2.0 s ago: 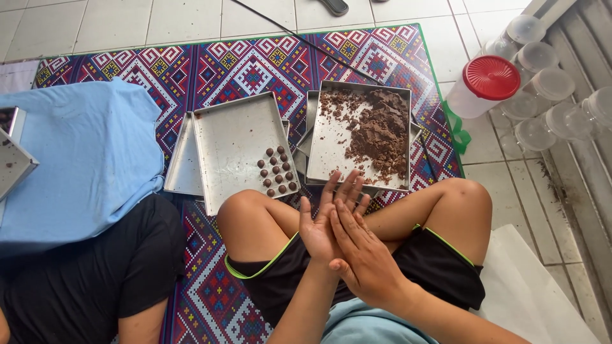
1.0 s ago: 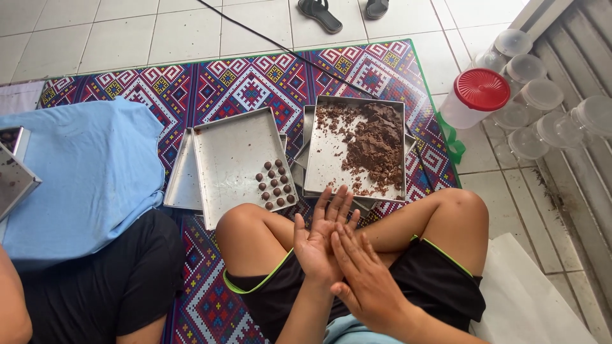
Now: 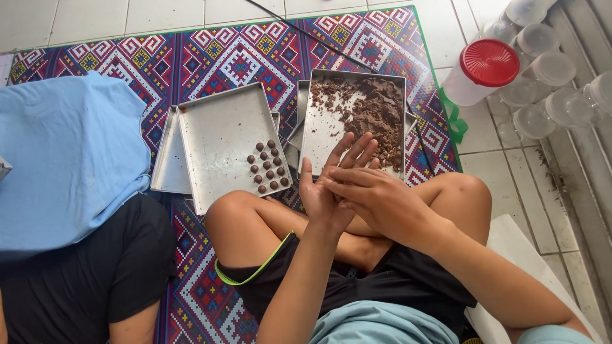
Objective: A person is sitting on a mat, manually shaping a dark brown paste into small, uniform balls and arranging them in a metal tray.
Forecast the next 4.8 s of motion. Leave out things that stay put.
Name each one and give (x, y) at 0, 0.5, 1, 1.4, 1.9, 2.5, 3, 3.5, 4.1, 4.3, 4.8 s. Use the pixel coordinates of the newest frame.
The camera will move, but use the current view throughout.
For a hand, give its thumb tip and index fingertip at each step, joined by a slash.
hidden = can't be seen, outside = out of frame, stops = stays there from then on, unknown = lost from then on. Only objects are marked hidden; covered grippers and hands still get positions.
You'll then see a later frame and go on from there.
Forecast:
small dark brown paste ball: hidden hidden (330, 142) (333, 155) (333, 163) hidden hidden hidden hidden hidden hidden
left hand: (302, 156)/(349, 132) (304, 161)/(348, 135) (289, 120)/(315, 98) (292, 125)/(332, 98) (294, 134)/(333, 109) (294, 154)/(334, 125) (298, 186)/(334, 164) (307, 191)/(347, 175) (311, 191)/(354, 176) (311, 194)/(348, 181) (313, 201)/(349, 186)
right hand: (341, 202)/(325, 183) (341, 197)/(325, 197) (365, 151)/(358, 139) (363, 144)/(358, 131) (363, 139)/(362, 141) (337, 193)/(324, 185) (333, 222)/(323, 212) (342, 225)/(332, 216) (351, 238)/(338, 224) (347, 240)/(339, 227) (344, 249)/(336, 231)

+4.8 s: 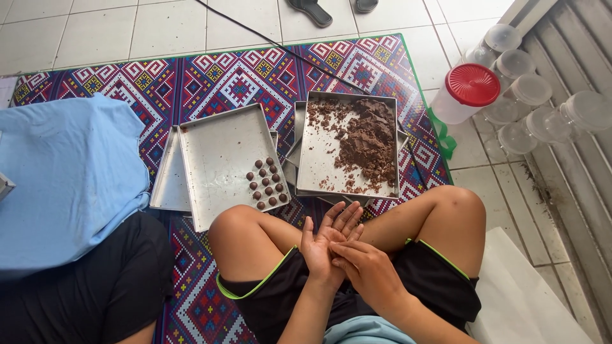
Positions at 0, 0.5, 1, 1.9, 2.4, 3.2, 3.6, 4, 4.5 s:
left hand: (308, 218)/(342, 204) (313, 218)/(345, 204) (315, 222)/(348, 211) (328, 226)/(366, 219) (330, 227)/(369, 219) (320, 223)/(358, 215) (316, 223)/(352, 215) (310, 229)/(343, 218) (312, 228)/(348, 220)
right hand: (338, 265)/(330, 248) (341, 267)/(331, 249) (337, 265)/(328, 252) (358, 282)/(350, 262) (361, 277)/(350, 261) (352, 273)/(339, 258) (344, 268)/(336, 256) (335, 276)/(327, 263) (341, 273)/(333, 261)

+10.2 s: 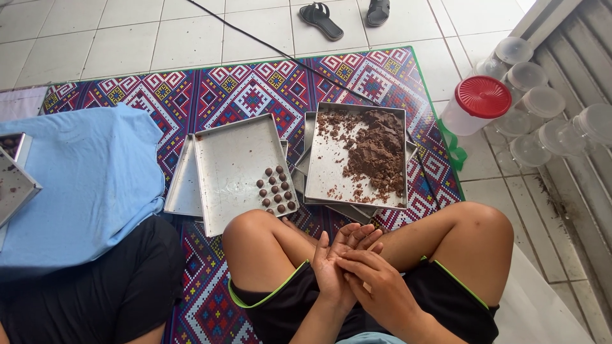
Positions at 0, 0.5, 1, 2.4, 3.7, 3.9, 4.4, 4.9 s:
left hand: (324, 234)/(356, 225) (321, 234)/(350, 226) (319, 232)/(348, 225) (318, 226)/(350, 218) (322, 224)/(354, 217) (318, 223)/(348, 216) (323, 221)/(358, 214) (324, 225)/(360, 214)
right hand: (349, 279)/(337, 263) (352, 278)/(346, 264) (351, 278)/(343, 267) (346, 272)/(340, 261) (351, 268)/(341, 249) (352, 271)/(342, 254) (352, 262)/(344, 246) (334, 302)/(329, 252)

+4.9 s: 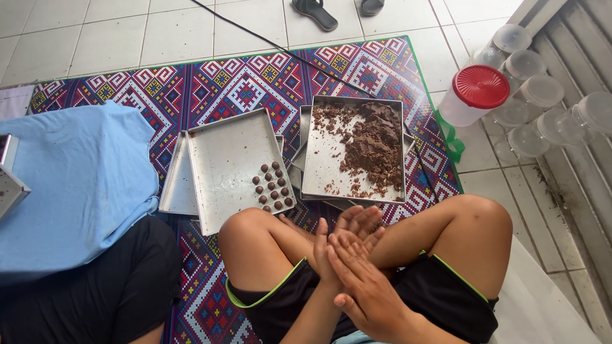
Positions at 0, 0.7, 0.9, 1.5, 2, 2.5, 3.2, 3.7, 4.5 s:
small dark brown paste ball: hidden hidden hidden hidden (335, 220) hidden hidden (330, 245) hidden
left hand: (320, 220)/(357, 208) (305, 215)/(338, 194) (333, 224)/(368, 211) (312, 213)/(347, 194) (306, 195)/(340, 175) (320, 216)/(354, 196) (304, 216)/(336, 190) (299, 210)/(332, 182) (298, 215)/(334, 182)
right hand: (332, 298)/(326, 248) (331, 299)/(332, 249) (336, 289)/(333, 240) (343, 272)/(341, 227) (348, 248)/(340, 216) (328, 278)/(326, 229) (323, 309)/(323, 251) (328, 292)/(334, 239) (344, 256)/(336, 242)

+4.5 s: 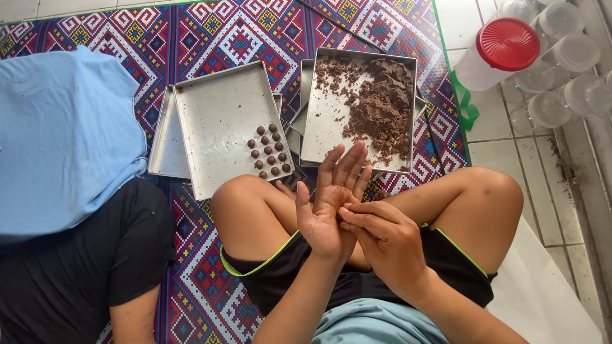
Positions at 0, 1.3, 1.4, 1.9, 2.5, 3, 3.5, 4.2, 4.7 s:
small dark brown paste ball: hidden (342, 223) (340, 224) (328, 213) (334, 211) (333, 205) hidden hidden (342, 211)
left hand: (301, 183)/(342, 147) (315, 192)/(350, 156) (317, 193)/(351, 155) (289, 179)/(331, 152) (296, 178)/(338, 151) (289, 193)/(308, 141) (299, 196)/(314, 149) (307, 167)/(358, 148) (299, 168)/(347, 140)
right hand: (349, 228)/(342, 214) (330, 228)/(347, 219) (331, 227)/(348, 217) (327, 217)/(320, 191) (334, 217)/(329, 223) (327, 217)/(331, 193) (338, 220)/(329, 210) (347, 225)/(335, 215) (353, 214)/(345, 195)

